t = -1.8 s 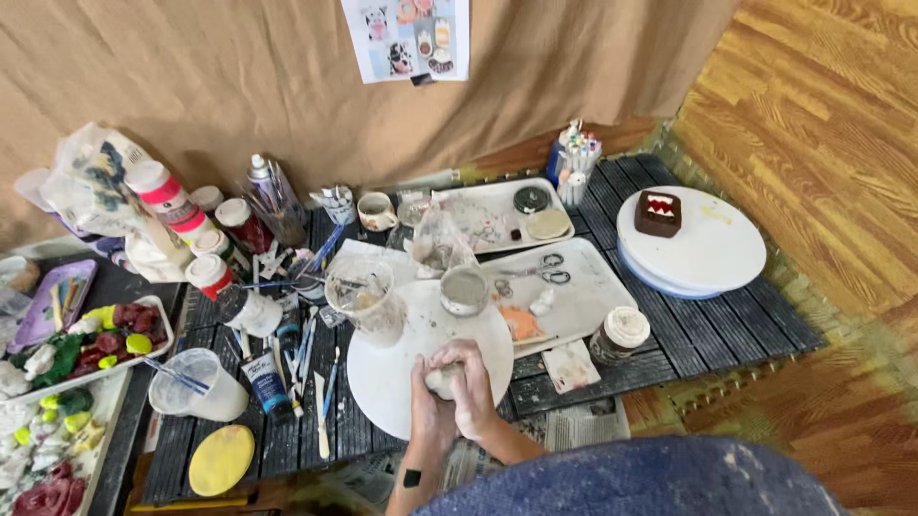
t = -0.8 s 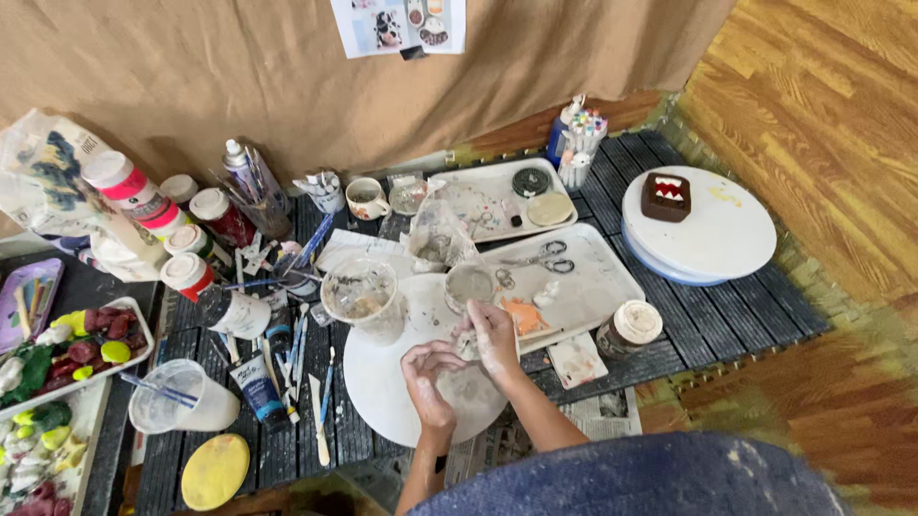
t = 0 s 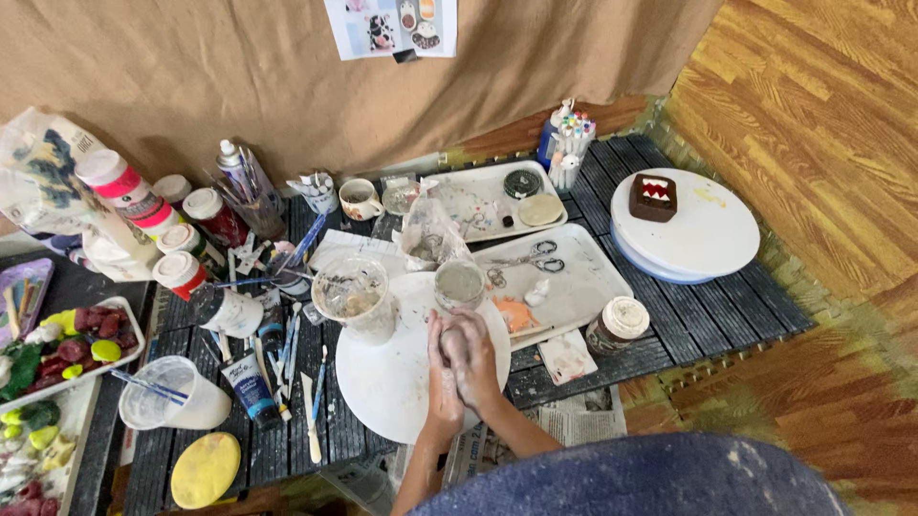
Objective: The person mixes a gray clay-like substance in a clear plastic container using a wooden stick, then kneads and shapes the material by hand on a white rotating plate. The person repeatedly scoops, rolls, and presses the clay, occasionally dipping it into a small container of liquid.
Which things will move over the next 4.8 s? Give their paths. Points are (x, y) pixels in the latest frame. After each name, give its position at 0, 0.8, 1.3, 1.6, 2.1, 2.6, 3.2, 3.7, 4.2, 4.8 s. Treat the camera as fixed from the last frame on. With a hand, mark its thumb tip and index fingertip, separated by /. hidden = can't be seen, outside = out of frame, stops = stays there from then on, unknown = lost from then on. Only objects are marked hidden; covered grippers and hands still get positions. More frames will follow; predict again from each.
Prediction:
gray clay lump: (453, 345) (417, 352) (417, 343) (407, 341) (445, 363) (454, 366) (443, 371) (461, 369) (422, 360) (436, 361)
left hand: (449, 363)/(433, 317) (411, 366)/(403, 342) (399, 369)/(393, 349) (397, 365)/(393, 344) (402, 363)/(399, 343) (405, 364)/(401, 344) (409, 365)/(407, 345) (408, 368)/(405, 348) (413, 352)/(403, 332) (436, 366)/(422, 340)
right hand: (454, 335)/(452, 318) (423, 338)/(429, 327) (402, 333)/(409, 323) (390, 325)/(403, 323) (430, 375)/(434, 354) (439, 373)/(446, 351) (430, 375)/(436, 354) (450, 375)/(460, 371) (419, 381)/(422, 351) (440, 379)/(441, 351)

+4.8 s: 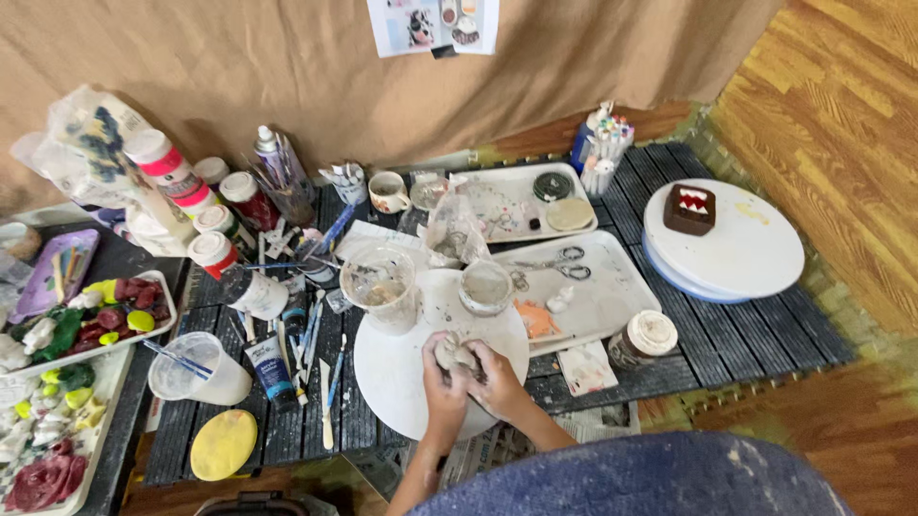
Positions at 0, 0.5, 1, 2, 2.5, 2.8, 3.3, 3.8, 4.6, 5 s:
gray clay lump: (458, 357) (462, 358) (468, 352) (478, 355) (474, 354) (467, 358) (473, 377) (479, 369) (504, 356) (547, 359)
left hand: (458, 362)/(446, 334) (462, 360)/(457, 340) (464, 359)/(455, 317) (493, 368)/(476, 326) (489, 367)/(466, 332) (483, 363)/(453, 344) (485, 379)/(478, 384) (482, 375)/(476, 381) (500, 380)/(484, 341) (540, 401)/(538, 360)
right hand: (460, 375)/(463, 348) (465, 385)/(458, 335) (482, 353)/(469, 335) (475, 361)/(479, 329) (471, 348)/(470, 334) (477, 327)/(472, 333) (473, 345)/(471, 359) (480, 324)/(480, 352) (519, 331)/(499, 333) (568, 314)/(560, 342)

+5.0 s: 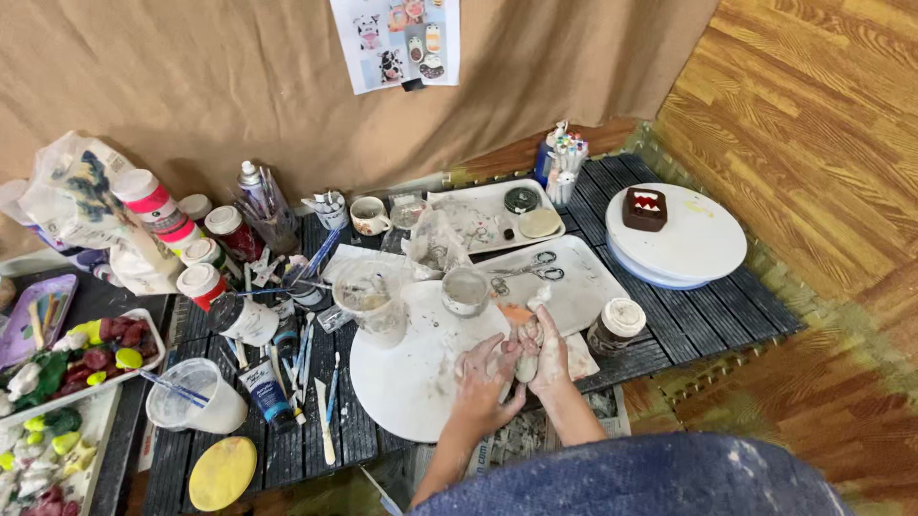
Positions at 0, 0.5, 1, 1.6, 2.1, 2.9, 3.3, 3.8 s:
gray clay lump: (525, 355) (508, 369) (501, 387) (509, 356) (514, 346) (449, 377) (430, 370) (462, 368)
left hand: (521, 394)/(517, 353) (468, 408)/(463, 381) (435, 424)/(435, 394) (441, 394)/(439, 371) (464, 401)/(455, 377) (416, 408)/(420, 372) (403, 409)/(404, 375) (424, 404)/(419, 375)
right hand: (541, 311)/(536, 338) (506, 352)/(496, 353) (462, 397)/(471, 367) (477, 362)/(504, 332) (487, 347)/(499, 349) (431, 393)/(441, 374) (421, 381)/(429, 374) (452, 410)/(469, 381)

